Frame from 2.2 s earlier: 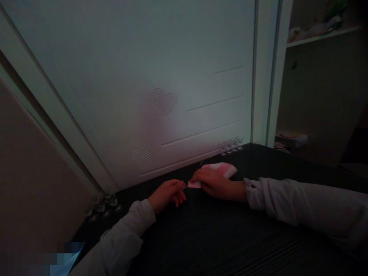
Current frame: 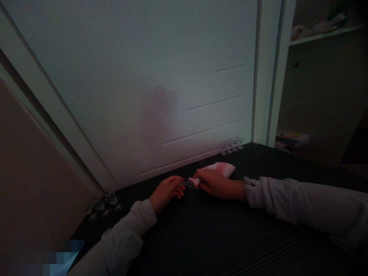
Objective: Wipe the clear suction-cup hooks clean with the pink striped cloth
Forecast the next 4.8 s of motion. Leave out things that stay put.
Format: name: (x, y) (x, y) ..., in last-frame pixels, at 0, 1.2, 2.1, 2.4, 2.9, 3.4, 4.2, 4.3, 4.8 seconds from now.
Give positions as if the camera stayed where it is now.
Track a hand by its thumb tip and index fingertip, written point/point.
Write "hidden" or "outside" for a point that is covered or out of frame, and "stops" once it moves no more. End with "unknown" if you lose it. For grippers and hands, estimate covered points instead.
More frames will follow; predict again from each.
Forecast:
left hand: (183, 176)/(184, 181) (185, 185)/(184, 180) (186, 193)/(184, 184) (186, 189)/(183, 180) (184, 181)/(183, 180) (185, 184)/(183, 181) (186, 187)/(185, 182) (186, 187)/(185, 181) (186, 194)/(183, 182)
right hand: (198, 183)/(195, 182) (198, 185)/(190, 183) (199, 185)/(190, 184) (200, 184)/(191, 183) (201, 181)/(191, 175) (200, 182)/(190, 183) (200, 187)/(191, 184) (199, 186)/(191, 183) (200, 186)/(188, 185)

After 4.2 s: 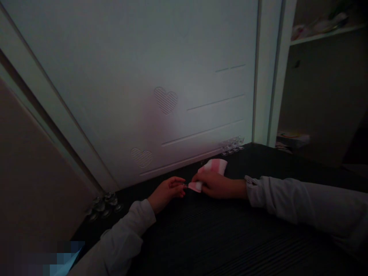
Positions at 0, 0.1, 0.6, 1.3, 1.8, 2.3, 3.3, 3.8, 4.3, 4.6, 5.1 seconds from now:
left hand: (187, 187)/(185, 182) (186, 187)/(185, 181) (186, 194)/(183, 182) (183, 176)/(185, 183) (185, 181)/(186, 182) (185, 183)/(185, 178) (187, 185)/(185, 184) (187, 186)/(185, 184) (186, 184)/(184, 183) (186, 185)/(184, 183) (187, 187)/(184, 184)

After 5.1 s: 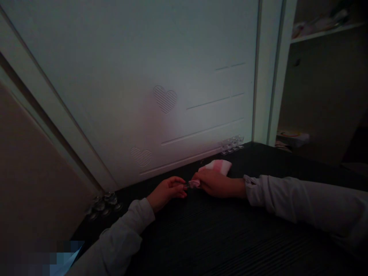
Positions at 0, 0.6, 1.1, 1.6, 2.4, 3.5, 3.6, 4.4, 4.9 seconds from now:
left hand: (186, 187)/(184, 183) (187, 189)/(184, 184) (187, 192)/(185, 182) (188, 194)/(188, 187) (188, 191)/(185, 186) (189, 191)/(186, 186) (188, 191)/(186, 186) (189, 189)/(186, 182) (186, 180)/(186, 185)

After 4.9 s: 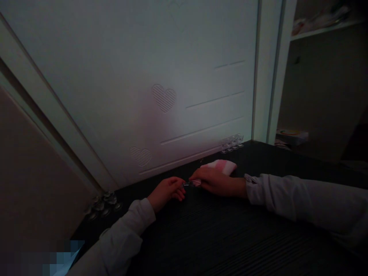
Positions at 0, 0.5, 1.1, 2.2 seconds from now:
left hand: (186, 179)/(186, 184) (187, 182)/(185, 184) (187, 190)/(184, 181) (185, 178)/(186, 185)

